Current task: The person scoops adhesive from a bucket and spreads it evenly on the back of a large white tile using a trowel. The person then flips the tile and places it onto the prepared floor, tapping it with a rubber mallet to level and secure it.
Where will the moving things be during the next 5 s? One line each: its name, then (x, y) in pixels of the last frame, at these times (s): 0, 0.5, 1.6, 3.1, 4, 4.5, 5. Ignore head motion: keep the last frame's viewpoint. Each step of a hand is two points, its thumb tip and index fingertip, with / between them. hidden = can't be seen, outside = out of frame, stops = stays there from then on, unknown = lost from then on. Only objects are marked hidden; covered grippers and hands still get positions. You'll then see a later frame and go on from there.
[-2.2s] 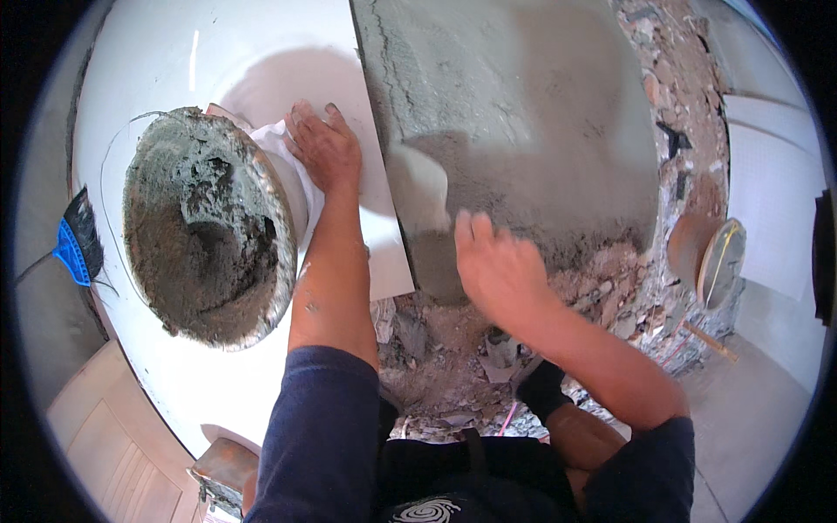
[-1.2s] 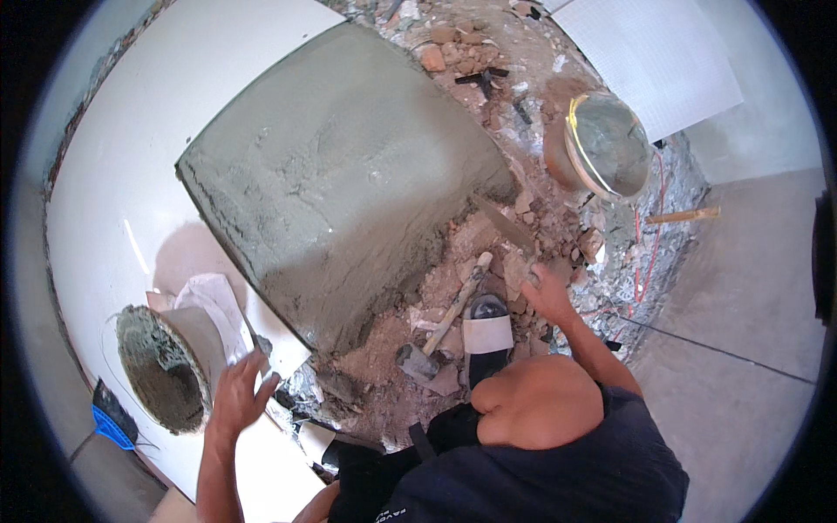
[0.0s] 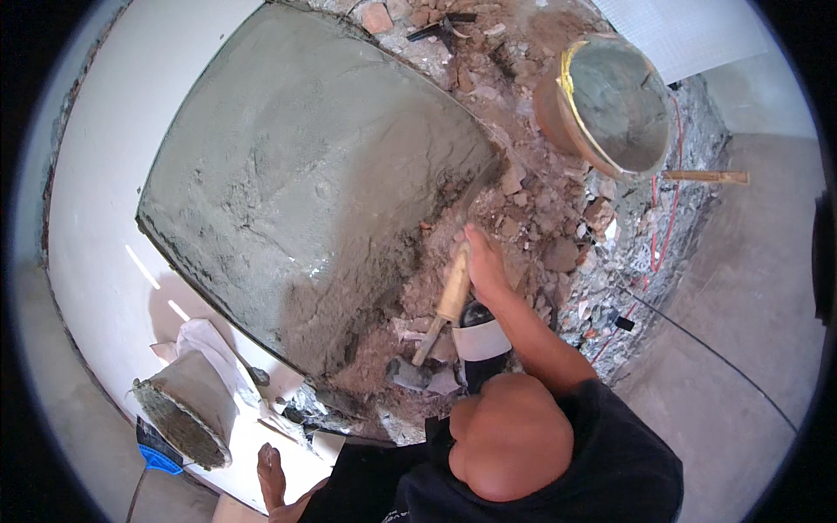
wooden-handled trowel: (464, 238) (453, 237) (481, 177) hidden hidden hidden hidden
large glossy white tile: hidden hidden hidden (278, 468) (278, 453) (277, 457) (244, 464)
left hand: (272, 452)/(267, 446) (274, 449)/(272, 442) (287, 454)/(281, 448) (377, 499)/(386, 499) (378, 498)/(392, 490) (380, 510)/(390, 501) (340, 487)/(343, 484)
right hand: (473, 230)/(461, 243) (452, 225)/(449, 237) (510, 213)/(524, 214) (258, 439)/(243, 426) (230, 401)/(231, 377) (219, 412)/(230, 387) (202, 463)/(217, 445)

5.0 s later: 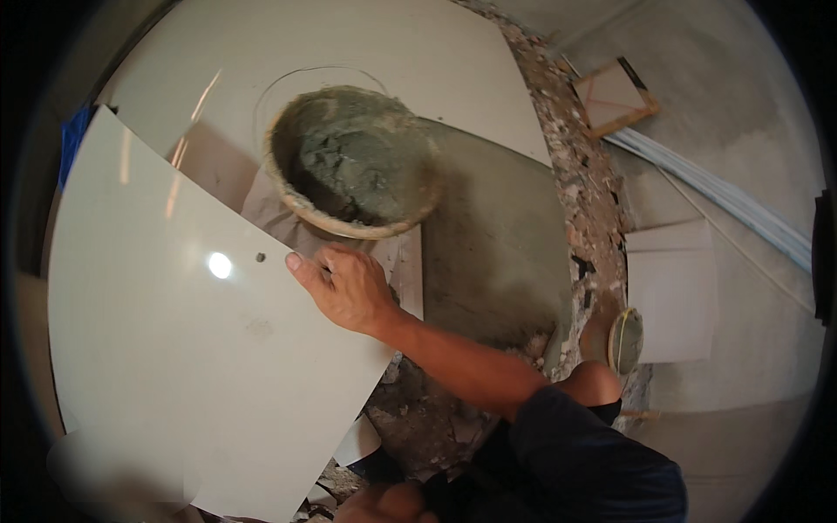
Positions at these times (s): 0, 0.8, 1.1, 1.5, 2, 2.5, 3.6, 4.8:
large glossy white tile: (203, 327) (412, 185) (472, 209) (487, 236) (458, 261) (452, 256) (441, 266) (443, 268)
left hand: (234, 469)/(223, 468) (157, 402)/(122, 364) (460, 168)/(435, 200) (467, 237)/(452, 267) (405, 286)/(394, 304) (387, 292)/(394, 311) (379, 294)/(391, 316) (433, 250)/(402, 225)
right hand: (292, 262)/(330, 282) (643, 264)/(616, 255) (634, 301)/(609, 297) (616, 308)/(597, 314) (597, 289)/(581, 299) (595, 278)/(577, 290) (581, 279)/(570, 289) (535, 284)/(531, 275)

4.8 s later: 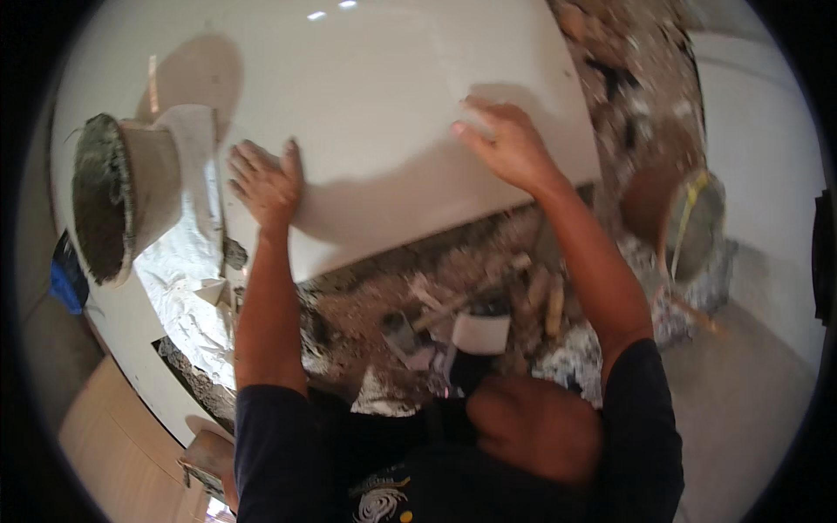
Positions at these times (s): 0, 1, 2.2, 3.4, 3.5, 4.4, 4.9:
large glossy white tile: (399, 118) (391, 90) stops
rubber mallet: (438, 314) (469, 219) outside outside outside outside outside
left hand: (293, 144)/(241, 143) (304, 108)/(247, 113) (293, 68)/(238, 71) unknown
right hand: (465, 139)/(472, 116) (489, 269)/(492, 252) (408, 50)/(421, 44) (315, 22)/(342, 24) (315, 19)/(341, 22) (411, 30)/(427, 44) (440, 25)/(455, 33)

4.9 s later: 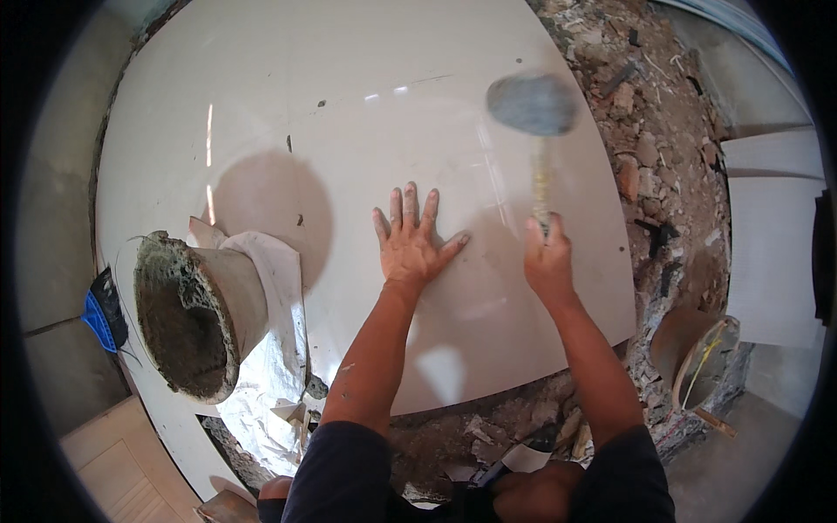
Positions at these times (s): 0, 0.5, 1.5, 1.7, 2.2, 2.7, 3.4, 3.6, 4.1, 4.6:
rubber mallet: (538, 146) (516, 107) (508, 138) (517, 124) (524, 204) (505, 192) (585, 239) (578, 253) (582, 199) (574, 192)
left hand: (465, 237)/(431, 192) (457, 240)/(427, 191) (445, 232)/(409, 187) unknown
right hand: (526, 216)/(536, 219) (521, 193)/(533, 203) (544, 207)/(556, 216) (540, 211)/(550, 221) (547, 279)/(554, 282) (522, 294)/(534, 289) (574, 342)/(568, 345) (578, 337)/(575, 340) (595, 275)/(600, 278) (603, 263)/(606, 263)

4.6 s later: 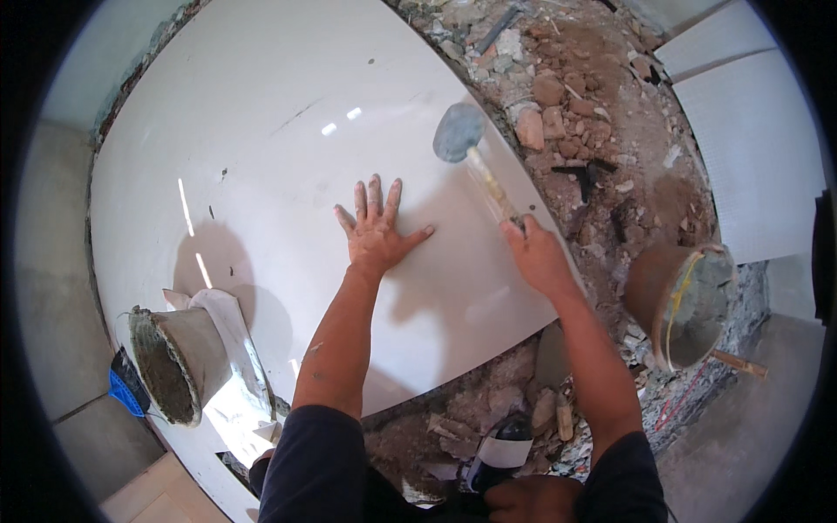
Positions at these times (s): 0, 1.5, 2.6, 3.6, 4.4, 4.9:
wooden-handled trowel: (556, 369) (556, 369) (556, 369) (570, 357) (360, 436) (513, 375)
rubber mallet: (477, 163) (575, 194) (525, 369) (469, 451) stops
right hand: (509, 229)/(521, 227) (591, 223)/(590, 222) (585, 384)/(592, 355) (572, 400)/(587, 383) (407, 443)/(399, 422) (547, 403)/(558, 385)

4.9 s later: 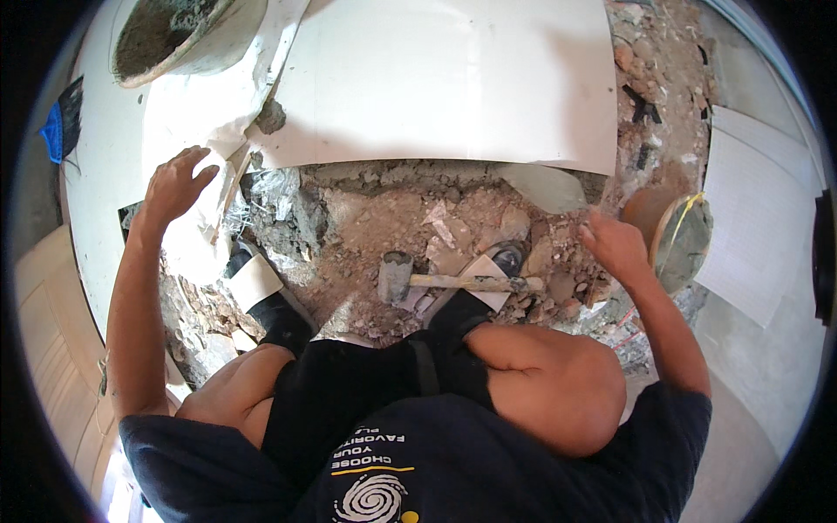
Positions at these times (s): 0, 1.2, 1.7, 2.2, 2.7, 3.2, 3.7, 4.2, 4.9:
wooden-handled trowel: (552, 191) (496, 197) (593, 199) (399, 203) (519, 227) (618, 209) (561, 280) (551, 282) (513, 223)
left hand: (210, 168)/(202, 151) (216, 158)/(209, 142) (224, 161)/(219, 142) (215, 188)/(207, 169) (238, 156)/(233, 136) (270, 131)/(269, 112) (301, 115)/(301, 96) (288, 135)/(287, 114) (288, 127)/(287, 107)
right hand: (576, 230)/(585, 221) (545, 237)/(555, 228) (615, 239)/(623, 241) (444, 229)/(463, 225) (559, 245)/(573, 242) (629, 247)/(640, 253) (570, 304)/(577, 306) (542, 323)/(554, 316) (537, 267)/(546, 254)

